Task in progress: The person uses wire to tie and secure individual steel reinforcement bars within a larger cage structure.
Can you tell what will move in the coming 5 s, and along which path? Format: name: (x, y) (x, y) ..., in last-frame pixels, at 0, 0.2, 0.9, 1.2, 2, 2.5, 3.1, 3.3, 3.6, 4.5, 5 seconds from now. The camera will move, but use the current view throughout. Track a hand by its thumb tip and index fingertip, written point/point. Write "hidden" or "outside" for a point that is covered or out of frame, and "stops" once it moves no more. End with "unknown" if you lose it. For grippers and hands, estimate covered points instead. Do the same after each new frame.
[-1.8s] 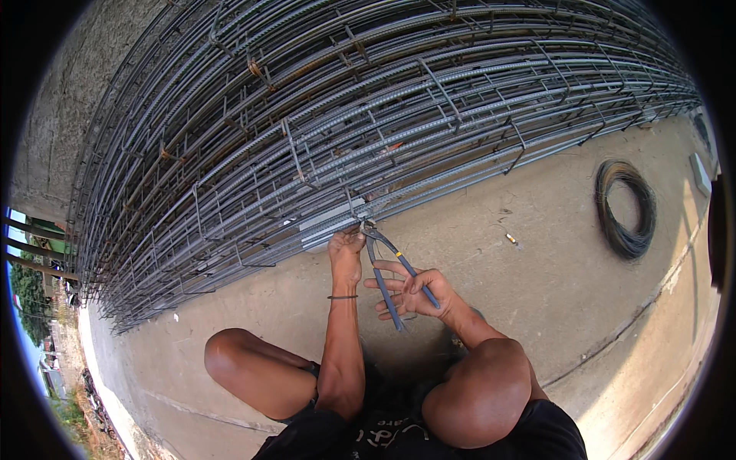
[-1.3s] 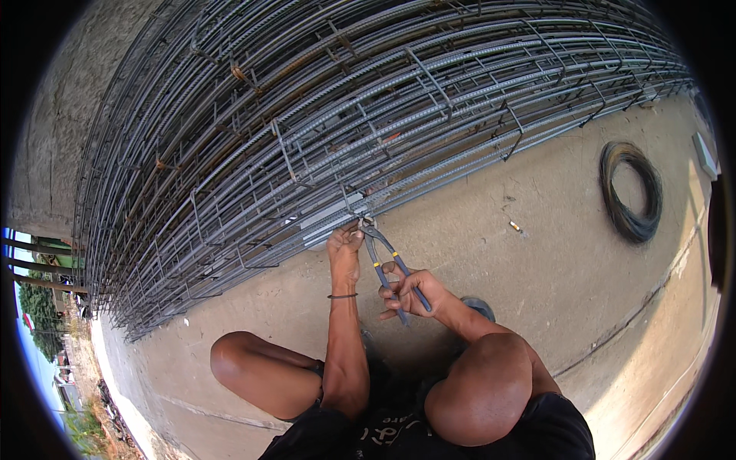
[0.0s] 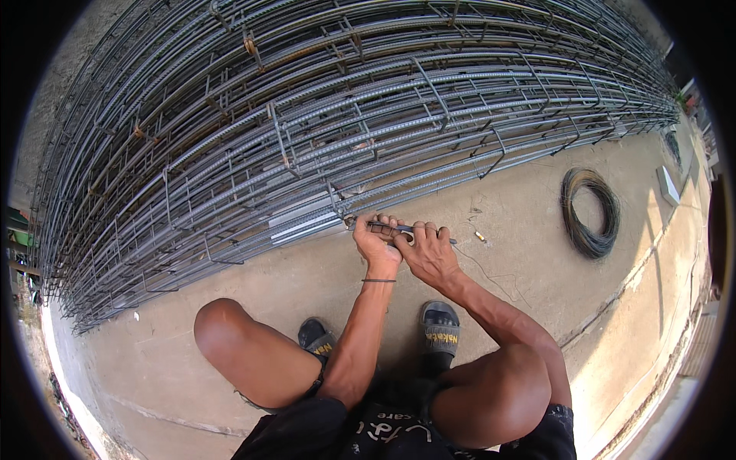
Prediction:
blue-handled tie-wire pincers: (397, 230) (392, 218) (383, 228) (375, 242) (380, 248) (375, 246) (383, 241) (376, 243) (384, 240) (376, 245) (372, 255)
strand of thin tie wire: (477, 268) (479, 249) (457, 245) (435, 292) (441, 275) (451, 311) (451, 286) (441, 292) (449, 289) (463, 299) (457, 296)
left hand: (370, 211)/(373, 219) (366, 205)/(372, 212) (370, 208)/(375, 215) (370, 219)/(373, 229) (378, 216)/(382, 231) (373, 223)/(385, 222) (378, 213)/(389, 214) (378, 214)/(387, 214) (383, 212)/(391, 213) (374, 217)/(382, 227) (365, 220)/(370, 235)
right hand: (409, 246)/(403, 231) (410, 234)/(404, 220) (421, 231)/(433, 210) (401, 269)/(406, 277) (406, 278)/(417, 258) (412, 274)/(414, 257) (414, 247)/(418, 249) (409, 246)/(413, 253) (415, 235)/(425, 246) (399, 274)/(409, 279) (395, 290)/(414, 266)

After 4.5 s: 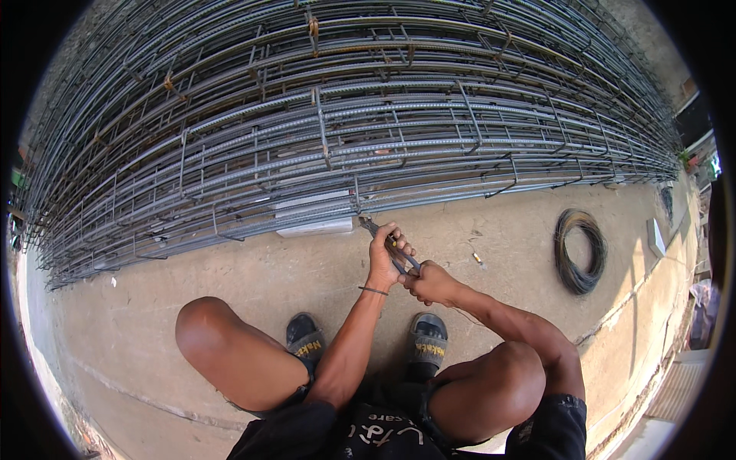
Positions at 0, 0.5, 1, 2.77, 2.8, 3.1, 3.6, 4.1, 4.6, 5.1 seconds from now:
blue-handled tie-wire pincers: (393, 248) (390, 257) (401, 248) (448, 272) stops
strand of thin tie wire: (460, 313) (457, 308) (450, 286) (487, 259) (486, 258) (467, 253) (441, 267) (397, 261) (404, 244) (384, 221)
left hand: (390, 222)/(395, 233) (379, 223)/(382, 239) (383, 223)/(389, 218) (434, 256)/(437, 264) (435, 258)/(438, 267) (442, 266)/(444, 273) (417, 233)/(408, 231) (377, 230)/(366, 220) (360, 230)/(355, 230) (357, 224)/(357, 219)
right hand: (403, 281)/(411, 287) (399, 295)/(418, 275) (431, 269)/(430, 251) (485, 262)/(485, 265) (486, 261)/(487, 263) (468, 254)/(465, 260) (441, 270)/(440, 276) (406, 269)/(404, 268) (411, 252)/(409, 249) (399, 240)/(401, 228)

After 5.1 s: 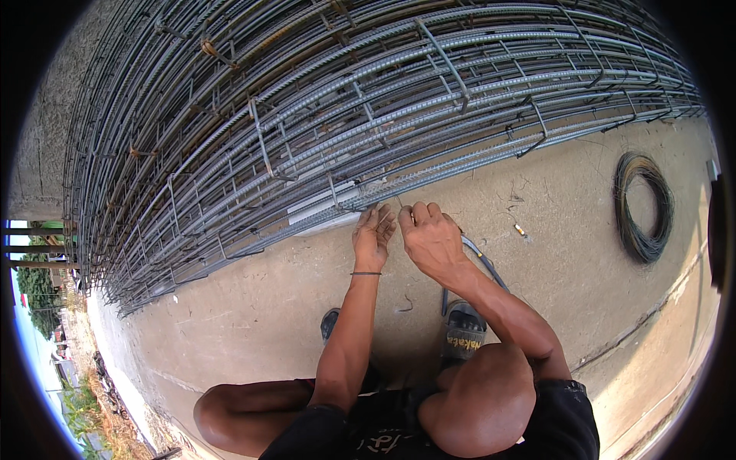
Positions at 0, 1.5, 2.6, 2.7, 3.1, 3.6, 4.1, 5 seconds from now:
strand of thin tie wire: (400, 204) (374, 210) (374, 222) (372, 223) (373, 219) stops
left hand: (375, 210)/(377, 202) (369, 222)/(367, 220) (369, 240)/(367, 238) (370, 241)/(367, 239) (357, 226)/(362, 228) (353, 214)/(356, 215) (362, 216)/(366, 221) (365, 220)/(366, 218)
right hand: (412, 228)/(412, 215) (385, 219)/(380, 211) (391, 231)/(384, 225) (388, 232)/(384, 228) (389, 238)/(381, 224) (384, 235)/(381, 224) (382, 237)/(382, 232) (383, 237)/(380, 225)

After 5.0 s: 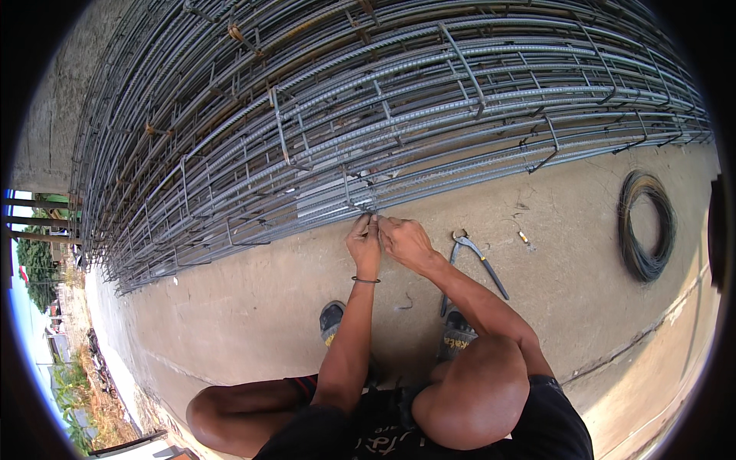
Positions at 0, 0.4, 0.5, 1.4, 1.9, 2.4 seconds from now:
right hand: (386, 235)/(384, 223) (394, 235)/(385, 219) (397, 234)/(385, 218) (379, 241)/(378, 232) (373, 218)/(383, 220) (388, 212)/(388, 210)

